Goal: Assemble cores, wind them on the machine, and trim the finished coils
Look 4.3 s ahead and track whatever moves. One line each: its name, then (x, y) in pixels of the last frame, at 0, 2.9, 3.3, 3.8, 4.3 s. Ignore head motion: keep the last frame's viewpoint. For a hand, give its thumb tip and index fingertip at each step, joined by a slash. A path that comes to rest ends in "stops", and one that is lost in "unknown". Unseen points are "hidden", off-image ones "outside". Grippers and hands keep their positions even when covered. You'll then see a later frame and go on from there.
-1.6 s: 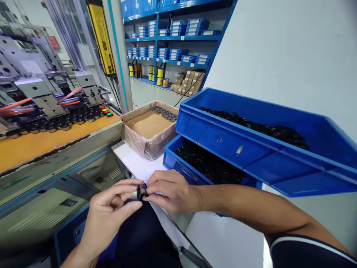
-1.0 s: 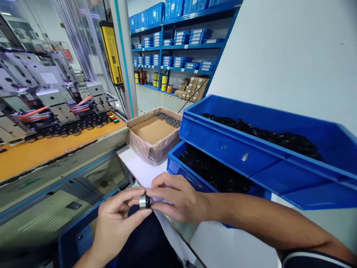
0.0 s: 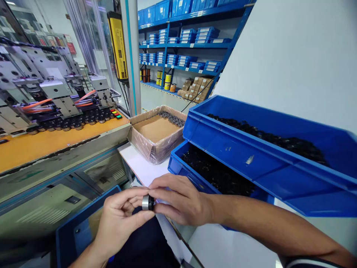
silver metal stator core: (146, 203) (120, 199) (141, 201) (147, 197) (145, 202)
left hand: (153, 212)/(150, 191) (128, 207)/(123, 190) (147, 211)/(145, 192) (153, 207)/(148, 188) (150, 209)/(144, 189)

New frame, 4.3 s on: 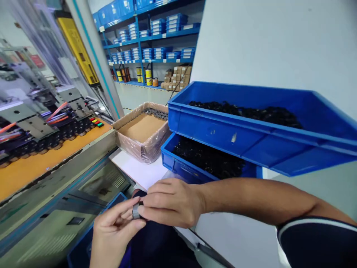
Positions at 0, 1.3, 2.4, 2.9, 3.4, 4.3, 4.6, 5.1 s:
silver metal stator core: (136, 211) (144, 212) hidden hidden hidden hidden hidden hidden
silver metal stator core: hidden hidden hidden hidden hidden (123, 212) (136, 209) (136, 209)
black plastic end cap: hidden hidden hidden hidden hidden (135, 213) (141, 211) (141, 209)
left hand: (144, 217)/(135, 197) (145, 211)/(144, 204) (36, 154)/(34, 152) (159, 123)/(158, 120) unknown

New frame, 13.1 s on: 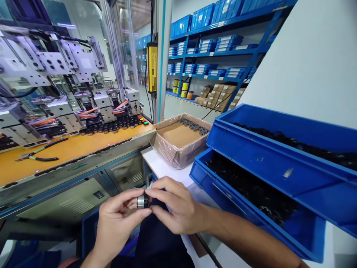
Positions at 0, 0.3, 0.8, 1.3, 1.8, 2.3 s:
silver metal stator core: (141, 201) (143, 203) (142, 210) (142, 214) (145, 214) (148, 215)
black plastic end cap: (147, 200) (148, 204) (147, 212) (148, 215) (150, 215) (149, 209)
left hand: (151, 209)/(145, 192) (154, 215)/(147, 194) (153, 226)/(146, 200) (154, 233)/(149, 205) (157, 226)/(149, 205) (147, 217)/(151, 206)
right hand: (154, 201)/(145, 195) (151, 205)/(148, 199) (152, 218)/(148, 203) (151, 220)/(148, 205) (153, 221)/(148, 204) (154, 215)/(149, 210)

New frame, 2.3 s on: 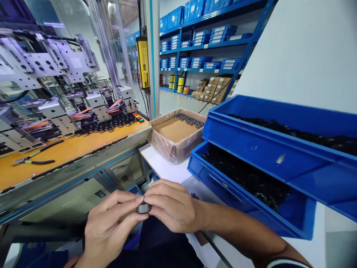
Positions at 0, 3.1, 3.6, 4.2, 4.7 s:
silver metal stator core: hidden hidden (155, 167) (175, 189) (175, 189)
left hand: (143, 211)/(146, 199) (184, 120)/(182, 117) (160, 169)/(161, 162) (180, 196)/(180, 181) (179, 196)/(178, 181)
right hand: (149, 208)/(144, 203) (218, 168)/(211, 169) (207, 149)/(205, 153) (182, 192)/(183, 194) (187, 186)/(183, 184)

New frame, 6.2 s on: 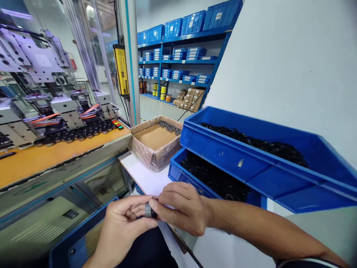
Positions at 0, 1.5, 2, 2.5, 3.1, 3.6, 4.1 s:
silver metal stator core: (148, 210) hidden hidden (114, 212) hidden hidden hidden

